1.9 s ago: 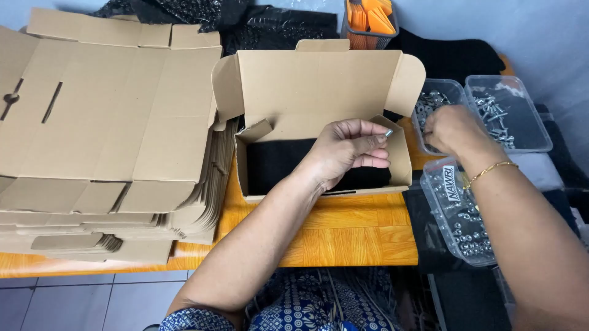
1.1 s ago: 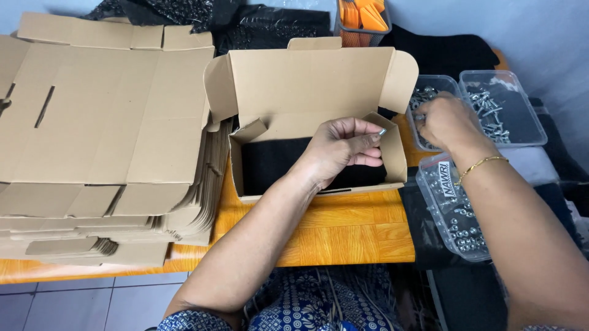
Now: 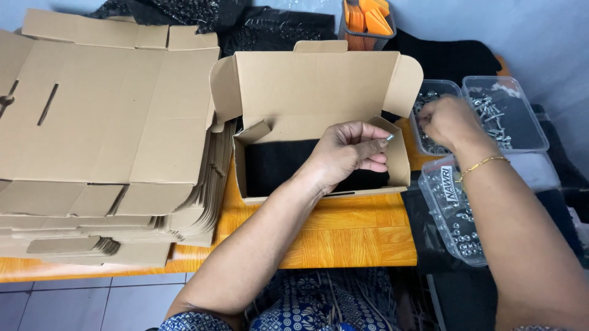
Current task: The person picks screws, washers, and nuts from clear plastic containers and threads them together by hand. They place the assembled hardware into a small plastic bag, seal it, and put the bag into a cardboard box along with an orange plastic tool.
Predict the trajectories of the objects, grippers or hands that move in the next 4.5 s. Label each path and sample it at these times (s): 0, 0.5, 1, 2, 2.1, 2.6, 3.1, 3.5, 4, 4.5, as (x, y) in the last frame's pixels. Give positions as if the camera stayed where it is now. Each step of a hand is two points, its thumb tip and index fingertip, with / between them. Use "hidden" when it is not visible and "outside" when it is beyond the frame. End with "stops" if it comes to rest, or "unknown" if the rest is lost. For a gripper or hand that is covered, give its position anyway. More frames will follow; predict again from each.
silver screw: (388, 138) (390, 139) (390, 141) (405, 157) (403, 157) (407, 156) (401, 163) (398, 169) (389, 159) (388, 156)
flat metal washer: hidden hidden (433, 120) (410, 156) (407, 155) (404, 156) (400, 163) (398, 170) (389, 159) (388, 156)
left hand: (387, 145)/(389, 138) (387, 145)/(391, 138) (387, 146)/(391, 140) (397, 162)/(406, 155) (398, 163)/(404, 155) (399, 162)/(405, 150) (396, 161)/(401, 148) (399, 166)/(405, 152) (385, 157)/(399, 154) (391, 161)/(396, 153)
right hand: (424, 122)/(420, 115) (419, 126)/(420, 120) (429, 121)/(440, 118) (414, 158)/(411, 145) (411, 158)/(409, 146) (409, 164)/(411, 148) (400, 166)/(405, 154) (400, 168)/(401, 159) (467, 203)/(466, 191) (458, 230)/(453, 221)

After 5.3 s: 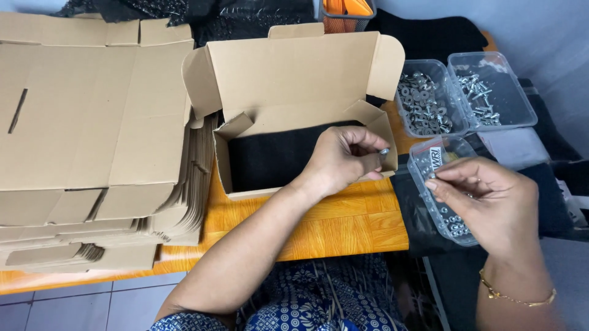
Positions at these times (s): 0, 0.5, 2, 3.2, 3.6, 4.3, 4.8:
silver screw: (384, 151) (390, 165) (384, 172) hidden hidden (333, 121) hidden
flat metal washer: (384, 151) (390, 165) hidden hidden hidden hidden hidden
small metal nut: (432, 177) (396, 165) (385, 173) hidden hidden (335, 120) hidden
left hand: (385, 162)/(389, 151) (389, 174)/(396, 164) (381, 188)/(394, 178) (375, 168)/(377, 161) (372, 166)/(372, 156) (341, 135)/(337, 118) (331, 136)/(329, 120)
right hand: (428, 187)/(437, 174) (392, 168)/(395, 161) (391, 176)/(386, 166) (369, 157)/(386, 168) (367, 159)/(376, 157) (337, 112)/(337, 101) (327, 122)/(331, 109)

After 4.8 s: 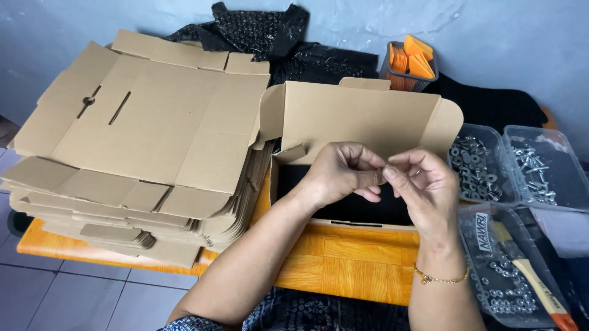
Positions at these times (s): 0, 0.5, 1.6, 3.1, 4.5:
left hand: (386, 184)/(385, 167) (392, 182)/(387, 169) (389, 185)/(385, 174) (378, 182)/(387, 171) (374, 181)/(382, 171)
right hand: (386, 170)/(391, 159) (391, 165)/(390, 166) (387, 174)/(382, 168) (386, 176)/(388, 170) (388, 170)/(390, 164)

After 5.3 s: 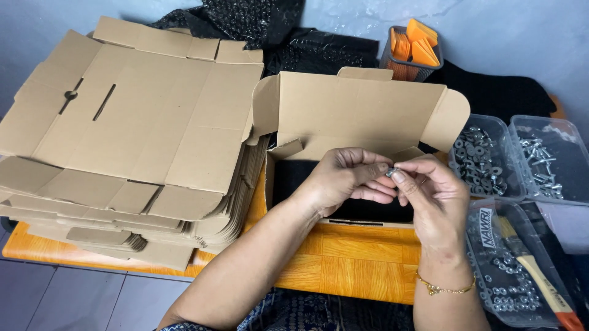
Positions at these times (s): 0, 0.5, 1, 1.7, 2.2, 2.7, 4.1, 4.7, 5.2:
silver screw: (389, 172) (399, 173) (405, 174) stops
flat metal washer: (388, 172) (397, 174) (401, 175) (400, 175) (400, 177) (400, 175) hidden (404, 177) (404, 176)
small metal nut: (392, 171) (403, 173) (410, 173) (409, 174) (409, 174) (407, 174) hidden (408, 177) (407, 176)
left hand: (389, 170)/(393, 165) (392, 172)/(398, 168) (395, 177)/(400, 169) (399, 179)/(406, 167) (399, 181)/(406, 168) (397, 180)/(404, 168) (403, 182)/(405, 175) (398, 178)/(401, 171) (399, 177)/(403, 171)
right hand: (398, 172)/(399, 163) (409, 177)/(409, 166) (414, 178)/(413, 166) (414, 177)/(413, 164) (414, 179)/(417, 169) (416, 176)/(414, 165) (409, 177)/(409, 171) stops

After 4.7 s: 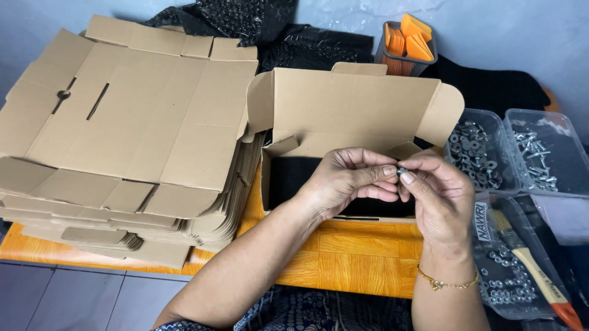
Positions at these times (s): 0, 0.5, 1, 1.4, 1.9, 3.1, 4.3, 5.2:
silver screw: (399, 171) (399, 170) (398, 171) (396, 171) (395, 170) (371, 163) hidden hidden
small metal nut: (402, 171) (402, 170) (400, 171) (398, 171) (397, 170) (373, 163) hidden hidden
left hand: (392, 172)/(395, 165) (393, 171)/(397, 165) (393, 171)/(397, 166) (392, 170)/(395, 166) (390, 170)/(394, 166) (365, 159)/(367, 154) (334, 167)/(336, 169) (358, 165)/(343, 157)
right hand: (404, 174)/(403, 162) (405, 173)/(406, 163) (403, 172)/(405, 167) (400, 171)/(402, 166) (401, 171)/(402, 165) (378, 170)/(375, 161) (383, 169)/(381, 163) (395, 163)/(392, 160)

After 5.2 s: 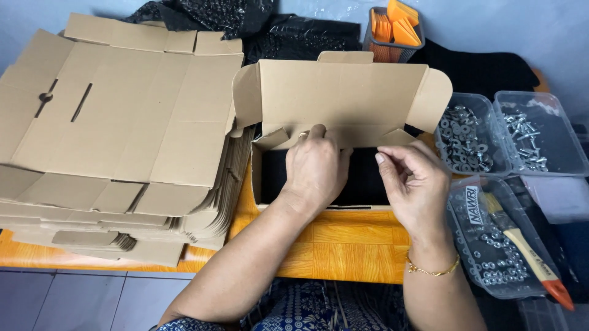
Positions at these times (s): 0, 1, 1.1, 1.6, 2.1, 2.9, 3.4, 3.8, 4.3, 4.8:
silver screw: hidden hidden hidden hidden hidden (475, 135) (391, 169) (378, 150) (380, 155) (381, 156)
left hand: (348, 156)/(332, 148) (370, 148)/(368, 147) (372, 148)/(368, 149) (374, 148)/(373, 143) (371, 148)/(366, 149) (375, 153)/(374, 156) (382, 175)/(392, 164) (371, 157)/(378, 147) (375, 161)/(381, 152) (376, 161)/(382, 154)
right hand: (382, 152)/(379, 149) (549, 135)/(565, 131) (537, 141)/(547, 137) (503, 142)/(516, 128) (507, 144)/(514, 145) (485, 140)/(469, 127) (394, 176)/(389, 163) (483, 154)/(477, 150) (447, 162)/(454, 149) (470, 154)/(467, 142)

